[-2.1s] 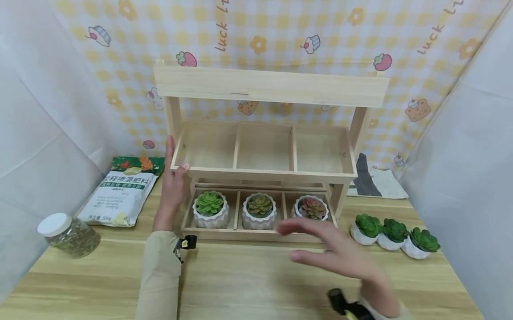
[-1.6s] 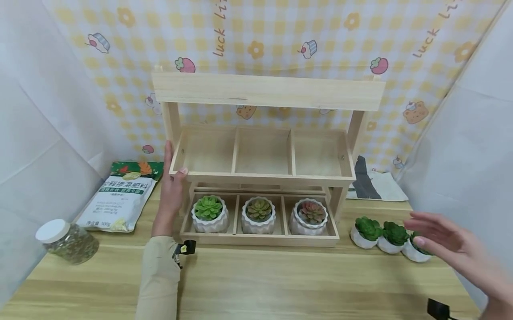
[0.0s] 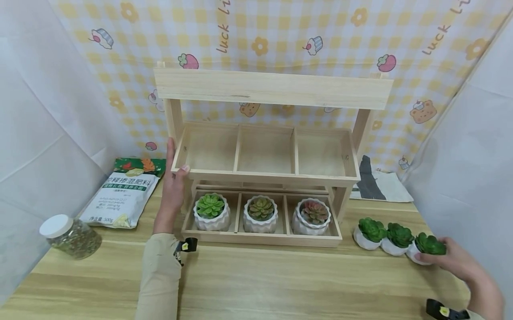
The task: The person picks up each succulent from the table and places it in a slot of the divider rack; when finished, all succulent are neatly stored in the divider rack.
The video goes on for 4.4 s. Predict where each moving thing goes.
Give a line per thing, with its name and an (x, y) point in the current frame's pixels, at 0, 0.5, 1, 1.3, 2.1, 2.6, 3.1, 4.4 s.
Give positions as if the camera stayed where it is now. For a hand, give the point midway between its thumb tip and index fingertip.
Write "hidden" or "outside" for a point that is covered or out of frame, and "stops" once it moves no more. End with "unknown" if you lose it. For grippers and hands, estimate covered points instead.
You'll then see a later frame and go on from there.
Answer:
dark green succulent in white pot: hidden hidden (444, 230) (428, 214) (352, 164) (327, 154) (322, 157) (323, 161)

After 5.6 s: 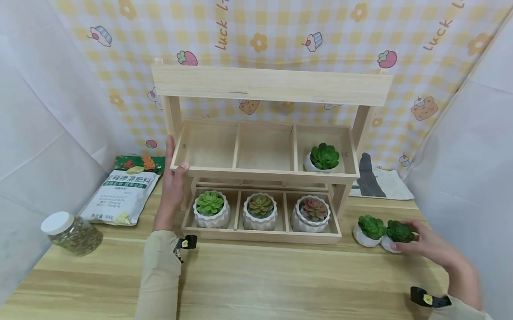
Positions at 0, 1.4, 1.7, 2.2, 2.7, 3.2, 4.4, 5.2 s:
dark green succulent in white pot: (398, 236) (408, 234) (413, 226) (408, 212) (370, 198) (320, 183) (273, 147) (265, 150)
right hand: (396, 234) (409, 233) (414, 225) (406, 214) (367, 201) (318, 185) (270, 146) (261, 145)

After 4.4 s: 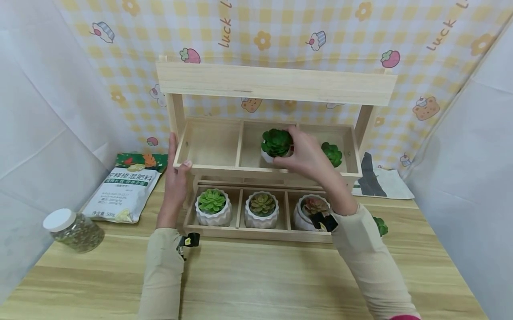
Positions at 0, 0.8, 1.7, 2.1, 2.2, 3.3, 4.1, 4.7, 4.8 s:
right hand: (274, 145) (264, 144) (374, 204) (380, 207) (380, 208) (371, 234) (367, 229) (376, 223) (377, 222)

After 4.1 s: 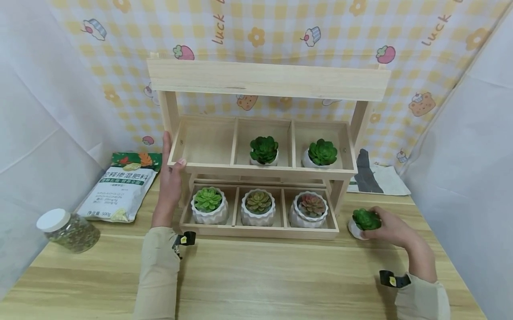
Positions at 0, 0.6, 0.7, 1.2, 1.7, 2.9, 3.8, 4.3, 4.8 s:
dark green succulent in white pot: (365, 223) (375, 217) (376, 217) (375, 221) (328, 220) (233, 164) (202, 140) (200, 145) (200, 145)
right hand: (363, 226) (372, 219) (373, 219) (371, 223) (327, 225) (232, 167) (203, 141) (201, 148) (200, 147)

